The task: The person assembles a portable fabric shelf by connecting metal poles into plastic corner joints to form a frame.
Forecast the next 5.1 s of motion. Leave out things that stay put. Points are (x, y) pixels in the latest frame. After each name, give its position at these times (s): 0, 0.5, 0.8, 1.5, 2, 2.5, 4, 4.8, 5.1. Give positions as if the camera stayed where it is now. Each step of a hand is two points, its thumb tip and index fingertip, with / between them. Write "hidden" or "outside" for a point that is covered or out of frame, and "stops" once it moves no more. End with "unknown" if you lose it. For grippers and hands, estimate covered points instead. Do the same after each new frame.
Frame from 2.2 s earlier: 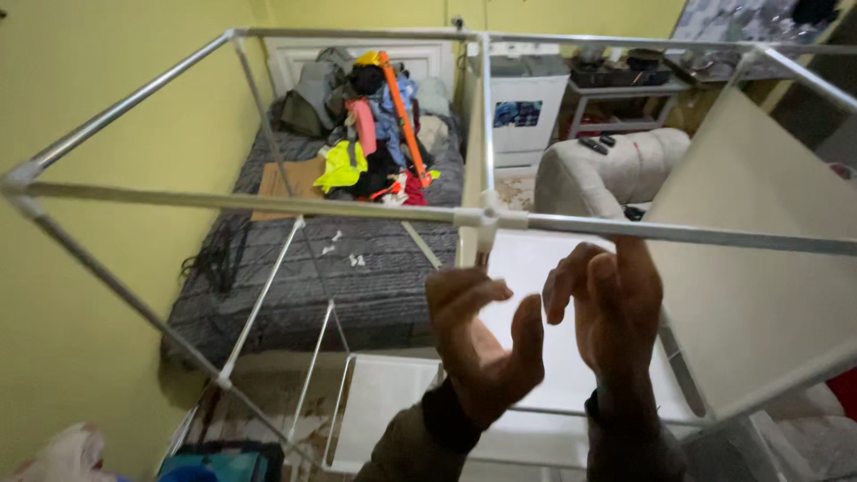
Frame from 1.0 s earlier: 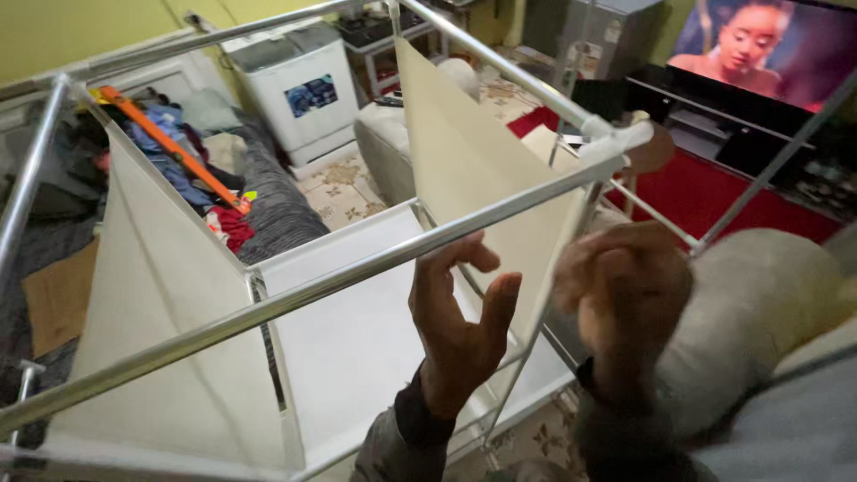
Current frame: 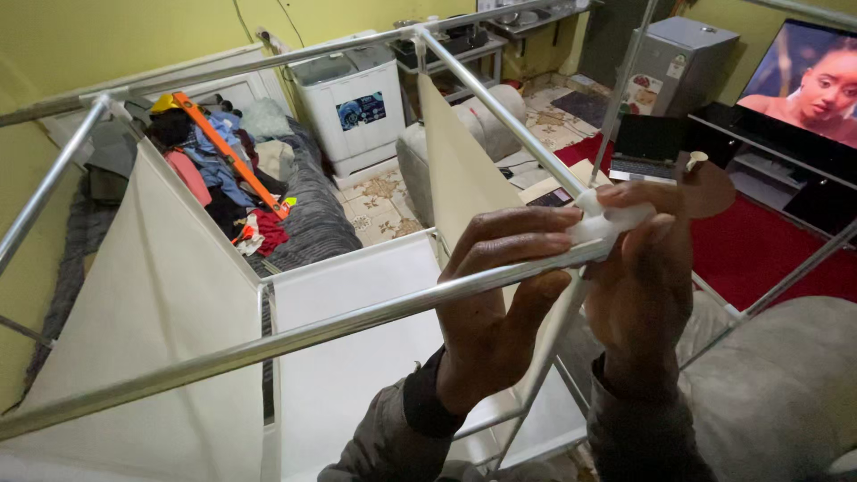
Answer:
metal shelf frame with white fabric panels: (368, 315) (366, 316) (364, 317) (364, 316) (365, 316) (365, 319) (362, 333) (371, 349) (371, 349)
silver metal crossbar: (335, 325) (320, 302) (309, 290) (308, 280) (311, 276) (316, 268) (314, 281) (330, 281) (330, 281)
left hand: (569, 273)/(559, 239) (522, 260)/(530, 226) (500, 241)/(513, 214) (515, 229)/(517, 207) (517, 227)/(520, 203) (529, 219)/(534, 195) (479, 235)/(486, 224) (588, 380)/(578, 356) (595, 378)/(591, 352)
right hand: (666, 229)/(626, 208) (668, 215)/(629, 193) (653, 203)/(606, 195) (635, 192)/(604, 179) (621, 198)/(587, 176) (603, 202)/(585, 166) (693, 171)/(585, 115) (613, 318)/(599, 293) (600, 359)/(585, 341)

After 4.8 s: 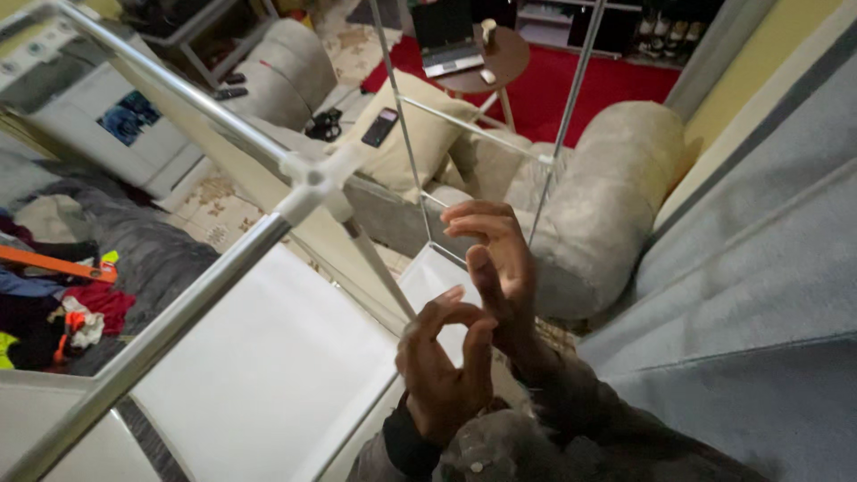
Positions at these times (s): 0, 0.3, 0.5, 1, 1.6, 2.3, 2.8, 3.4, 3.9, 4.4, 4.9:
metal shelf frame with white fabric panels: (281, 321) (281, 321) (281, 321) (281, 321) (281, 321) (281, 321) (281, 321) (196, 232) (160, 259) (180, 246) (192, 226)
left hand: (477, 317)/(460, 300) (486, 304)/(474, 281) (503, 304)/(486, 276) (479, 284)/(467, 262) (467, 253)/(459, 228) (456, 126)/(450, 125) (386, 143)/(382, 147) (373, 142)/(381, 137) (358, 148)/(366, 142) (333, 170)/(335, 165) (311, 171)/(313, 168)
right hand: (476, 252)/(459, 226) (484, 285)/(467, 269) (495, 275)/(479, 268) (481, 284)/(473, 278) (465, 207)/(457, 214) (455, 114)/(451, 128) (422, 125)/(428, 117) (394, 164)/(384, 155) (360, 163)/(357, 159) (317, 176)/(313, 177) (316, 189)/(309, 186)

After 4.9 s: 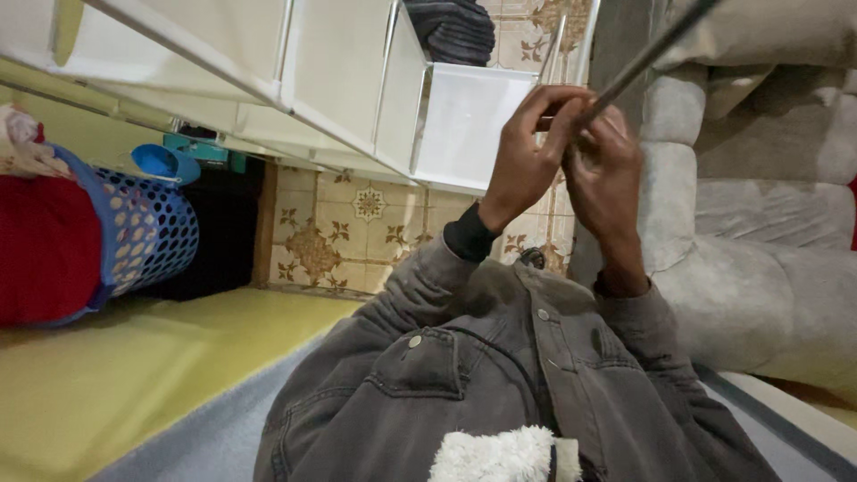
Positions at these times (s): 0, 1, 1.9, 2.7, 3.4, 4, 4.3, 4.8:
metal shelf frame with white fabric panels: (362, 94) (286, 122) stops
left hand: (581, 111)/(593, 99) (601, 140)/(598, 147) (650, 175)/(643, 180) (668, 208)/(662, 209) (729, 278)/(723, 280) (737, 308)/(734, 309) (695, 259)/(687, 262) (752, 252)/(758, 243)
right hand: (556, 129)/(559, 107) (595, 145)/(602, 124) (653, 198)/(651, 185) (668, 218)/(658, 213) (732, 289)/(716, 283) (739, 324)/(725, 317) (700, 267)/(680, 263) (774, 265)/(755, 268)

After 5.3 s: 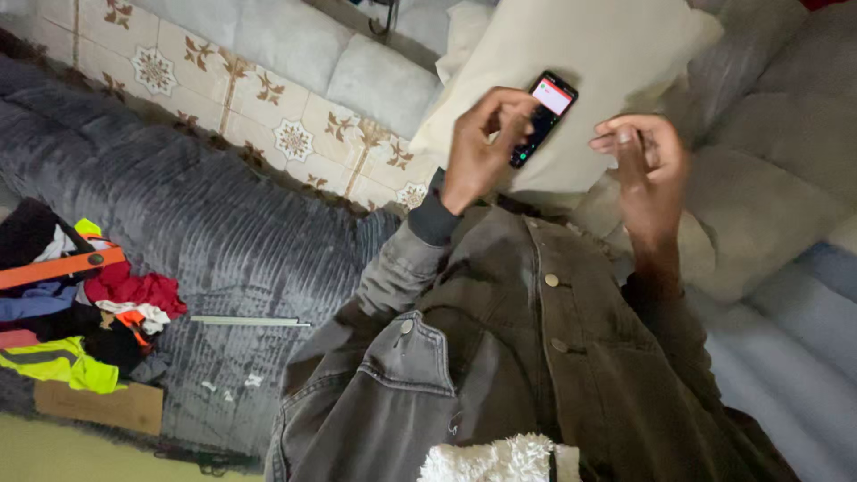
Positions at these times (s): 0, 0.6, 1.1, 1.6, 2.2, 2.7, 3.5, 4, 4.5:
thin metal pole: (248, 320) (248, 320) (248, 320) (248, 320) (248, 320) (248, 320) (248, 320) (248, 320) (228, 371)
left hand: (528, 113)/(535, 107) (507, 41)/(511, 41) outside outside (248, 82)/(246, 81) (279, 264)/(279, 256) (313, 342)/(318, 332) (309, 337)/(313, 327) (312, 328)/(313, 322)
right hand: (623, 128)/(614, 126) (622, 1)/outside outside outside (237, 75)/(245, 86) (280, 254)/(286, 257) (275, 336)/(283, 339) (282, 315)/(293, 315) (281, 325)/(290, 322)

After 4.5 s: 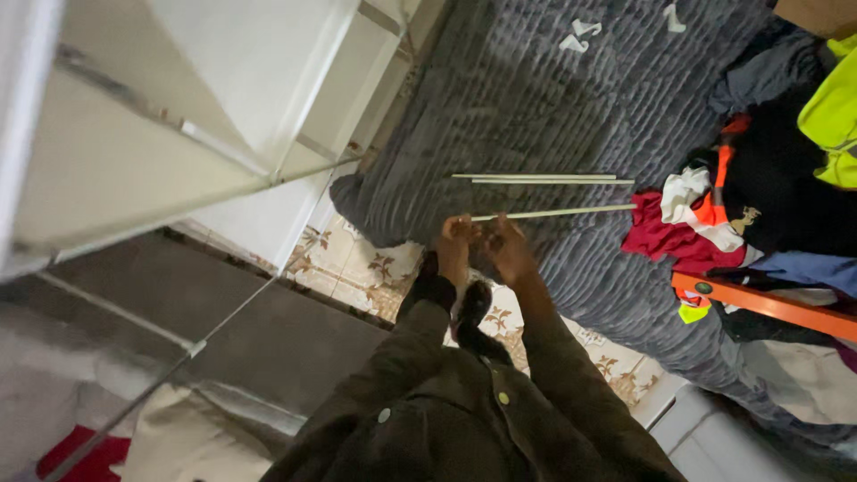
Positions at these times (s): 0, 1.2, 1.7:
thin metal pole: (552, 212) (333, 332) (329, 348)
left hand: (466, 219)/(468, 218) outside outside
right hand: (505, 217)/(495, 219) outside outside

